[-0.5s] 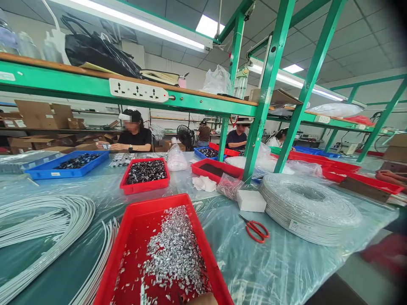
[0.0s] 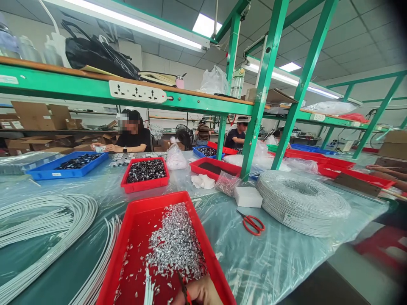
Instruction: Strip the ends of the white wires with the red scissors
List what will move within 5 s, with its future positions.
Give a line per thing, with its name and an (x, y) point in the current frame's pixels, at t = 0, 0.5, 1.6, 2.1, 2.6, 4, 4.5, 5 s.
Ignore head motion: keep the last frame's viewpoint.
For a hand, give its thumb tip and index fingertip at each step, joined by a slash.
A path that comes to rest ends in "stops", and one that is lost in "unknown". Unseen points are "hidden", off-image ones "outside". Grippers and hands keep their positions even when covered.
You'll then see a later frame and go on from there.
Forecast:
red-handled scissors: hidden (187, 297) (193, 257) (211, 282) outside (174, 304) (190, 268) (196, 274)
bundle of white wires: hidden outside outside outside outside hidden outside (142, 302)

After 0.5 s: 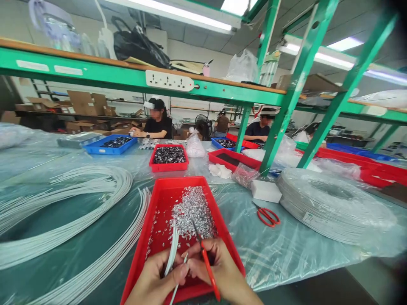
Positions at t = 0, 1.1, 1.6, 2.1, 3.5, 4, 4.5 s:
red-handled scissors: (204, 252) (210, 226) (225, 246) (209, 290) (196, 252) (208, 233) (212, 239)
bundle of white wires: (172, 254) (169, 261) (172, 258) (172, 264) hidden (170, 252) (172, 245)
left hand: (190, 264)/(184, 278) (186, 268)/(186, 271) (184, 267)/(194, 262) (196, 272)/(182, 271) unknown
right hand: (181, 281)/(192, 263) (192, 235)/(195, 228) (214, 276)/(206, 234) outside/(198, 281) (174, 288)/(182, 265) (196, 233)/(198, 242) (205, 251)/(199, 220)

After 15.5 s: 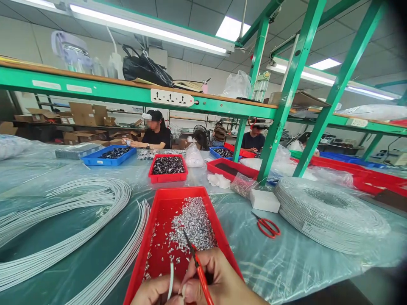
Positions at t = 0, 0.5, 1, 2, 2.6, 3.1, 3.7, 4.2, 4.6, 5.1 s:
red-handled scissors: (199, 269) (201, 245) (205, 251) (214, 258) (210, 264) (205, 263) (202, 262) (217, 263) (220, 260) (219, 260)
bundle of white wires: hidden hidden (169, 268) (179, 275) (177, 283) (177, 282) (167, 285) (173, 282) (176, 280) (179, 280)
right hand: outside/(190, 294) (190, 258)/(193, 276) (183, 273)/(187, 271) (199, 262)/(208, 281) (198, 269)/(211, 301) (194, 268)/outside (192, 269)/(191, 292) (192, 274)/(192, 278) (190, 274)/(193, 280) (196, 273)/(207, 292)

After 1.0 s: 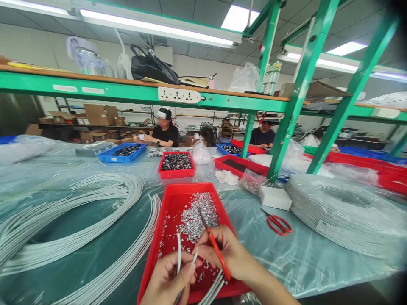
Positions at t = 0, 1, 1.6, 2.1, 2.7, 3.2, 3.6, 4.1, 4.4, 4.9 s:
red-handled scissors: (213, 241) (223, 249) (218, 254) (213, 252) (211, 251) (225, 253) (228, 251) (227, 250) (225, 250) (234, 253)
bundle of white wires: (179, 256) (189, 263) (187, 269) (187, 268) (178, 270) (183, 268) (187, 266) (189, 267) (184, 266) (192, 268)
left hand: (197, 258)/(198, 266) (206, 264)/(204, 275) (206, 276)/(195, 284) (199, 275)/(201, 294) (198, 273)/(195, 290) (201, 265)/(195, 276) (202, 263)/(198, 276) (205, 266)/(202, 280) (203, 262)/(199, 275) (203, 263)/(203, 275)
right hand: (193, 260)/(197, 259) (207, 252)/(216, 270) (207, 257)/(219, 287) (203, 256)/(216, 292) (201, 257)/(201, 278) (201, 262)/(201, 266) (199, 262)/(203, 268) (205, 261)/(216, 279) (206, 254)/(211, 276) (209, 258)/(210, 262)

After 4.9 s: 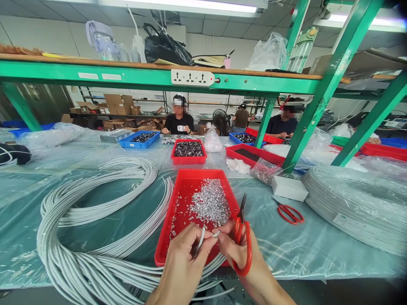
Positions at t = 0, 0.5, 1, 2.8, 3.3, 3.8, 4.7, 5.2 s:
red-handled scissors: (241, 230) (242, 229) (238, 241) hidden (236, 269) (237, 255) (239, 244) (244, 256)
bundle of white wires: (202, 238) (203, 235) (203, 240) (209, 249) (208, 254) (214, 258) stops
left hand: (211, 235)/(211, 245) (217, 236)/(214, 248) (213, 243)/(211, 254) (215, 249)/(214, 252) (209, 253)/(212, 267) (219, 255)/(216, 274) (214, 245)/(216, 266) (213, 248)/(215, 271)
right hand: (217, 231)/(218, 235) (221, 236)/(219, 240) (210, 255)/(218, 248) unknown

